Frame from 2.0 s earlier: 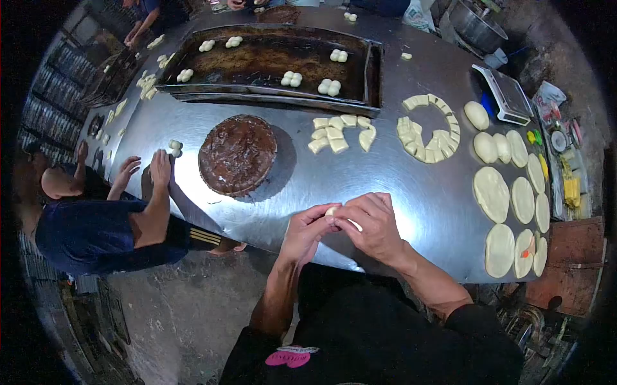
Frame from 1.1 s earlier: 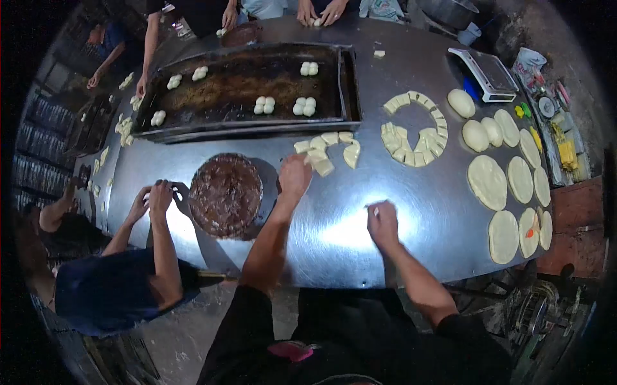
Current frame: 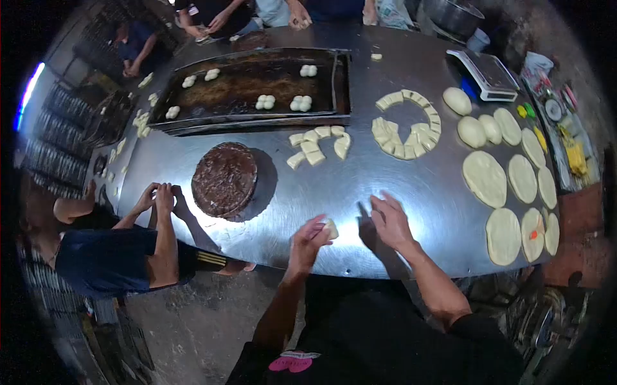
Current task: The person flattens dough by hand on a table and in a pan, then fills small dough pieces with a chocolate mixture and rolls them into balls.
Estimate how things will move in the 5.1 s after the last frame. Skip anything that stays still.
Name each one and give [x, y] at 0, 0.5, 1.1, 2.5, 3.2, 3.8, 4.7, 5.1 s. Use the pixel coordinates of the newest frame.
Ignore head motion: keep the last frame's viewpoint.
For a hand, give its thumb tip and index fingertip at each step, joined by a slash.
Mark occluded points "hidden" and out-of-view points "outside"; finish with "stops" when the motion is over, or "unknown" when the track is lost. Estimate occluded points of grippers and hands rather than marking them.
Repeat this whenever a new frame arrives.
small dough piece: [329, 230] [308, 224] [228, 183] [264, 220] [334, 224] hidden hidden [391, 193]
small dough piece: [296, 160] [296, 160] [296, 160] [296, 160] [296, 160] [296, 160] [289, 180] [289, 250]
left hand: [327, 229]/[326, 221] [295, 215]/[295, 208] [262, 237]/[256, 222] [254, 220]/[262, 212] [336, 229]/[339, 216] [335, 240]/[337, 236] [288, 177]/[286, 171] [284, 244]/[281, 234]
right hand: [373, 214]/[373, 198] [318, 221]/[320, 214] [233, 187]/[222, 177] [266, 217]/[264, 209] [336, 233]/[337, 228] [396, 242]/[392, 238] [415, 206]/[418, 203] [392, 193]/[396, 178]

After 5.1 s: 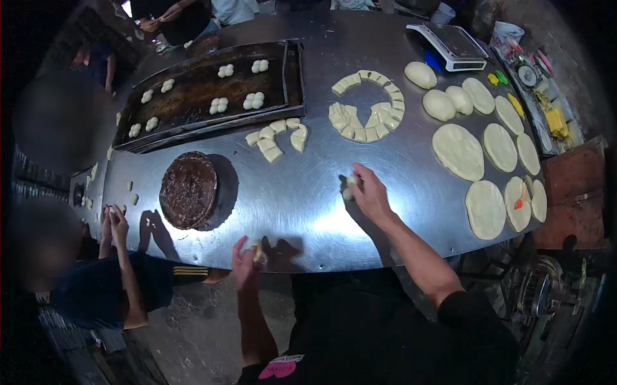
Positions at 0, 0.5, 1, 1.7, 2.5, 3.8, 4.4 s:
small dough piece: [257, 253] [307, 225] [250, 218] [205, 211] [256, 244] [384, 220] hidden
left hand: [251, 248]/[248, 237] [303, 227]/[302, 220] [252, 233]/[247, 219] [211, 240]/[214, 231] [253, 246]/[252, 237] [310, 210]/[308, 201] [275, 151]/[267, 150]
right hand: [353, 182]/[355, 165] [310, 227]/[307, 216] [251, 214]/[255, 198] [203, 210]/[197, 206] [252, 243]/[250, 237] [393, 235]/[391, 231] [381, 222]/[382, 222]

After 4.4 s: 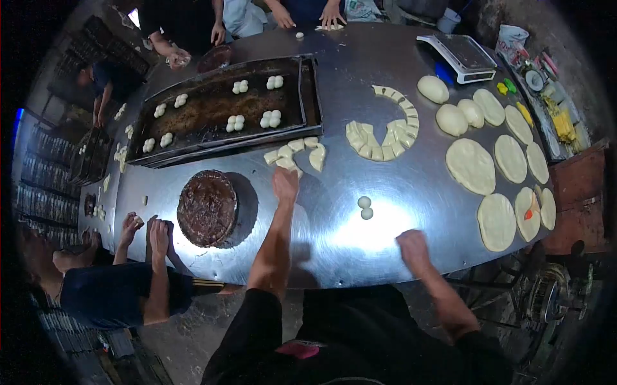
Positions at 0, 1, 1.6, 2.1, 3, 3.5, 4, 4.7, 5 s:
small dough piece: [292, 171] [311, 256] [307, 250] [210, 218] [281, 253] [265, 247] [309, 245] hidden hidden
left hand: [294, 170]/[285, 169] [308, 252]/[305, 244] [294, 250]/[302, 239] [248, 266]/[241, 255] [279, 260]/[277, 251] [261, 249]/[264, 235] [307, 247]/[317, 235] [350, 273]/[349, 267] [351, 274]/[349, 264]
right hand: [398, 240]/[399, 240] [377, 216]/[377, 198] [310, 251]/[304, 240] [220, 219]/[203, 216] [294, 259]/[281, 243] [269, 247]/[265, 240] [315, 248]/[316, 244] [407, 238]/[402, 235] [402, 216]/[402, 215]

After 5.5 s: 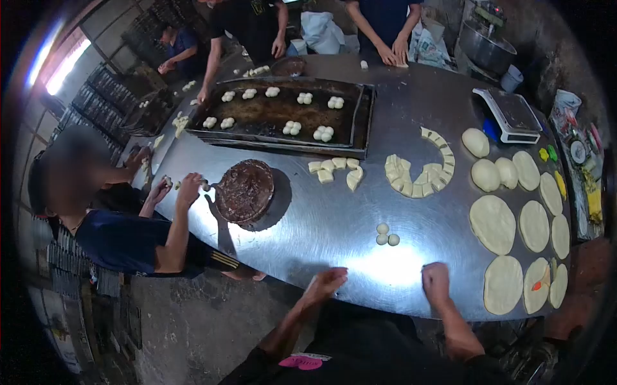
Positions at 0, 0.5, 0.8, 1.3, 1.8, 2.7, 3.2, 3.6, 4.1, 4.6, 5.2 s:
small dough piece: hidden [417, 241] [394, 227] [398, 230] [400, 229] [434, 248] [414, 235] [398, 224] [396, 227] [395, 227] [394, 231]
left hand: [345, 278]/[344, 271] [387, 224]/[391, 212] [381, 236]/[386, 210] [385, 235]/[388, 213] [375, 243]/[377, 231] [351, 252]/[351, 247] [380, 229]/[380, 218] [385, 230]/[390, 215] [363, 242]/[366, 230] [387, 230]/[389, 214] [385, 243]/[395, 215]
right hand: [425, 269]/[425, 269] [415, 241]/[424, 231] [393, 235]/[395, 212] [396, 231]/[399, 219] [392, 245]/[395, 236] [431, 246]/[433, 245] [407, 264]/[407, 260] [397, 225]/[399, 214] [395, 243]/[398, 236] [395, 227]/[397, 218] [392, 246]/[396, 223]

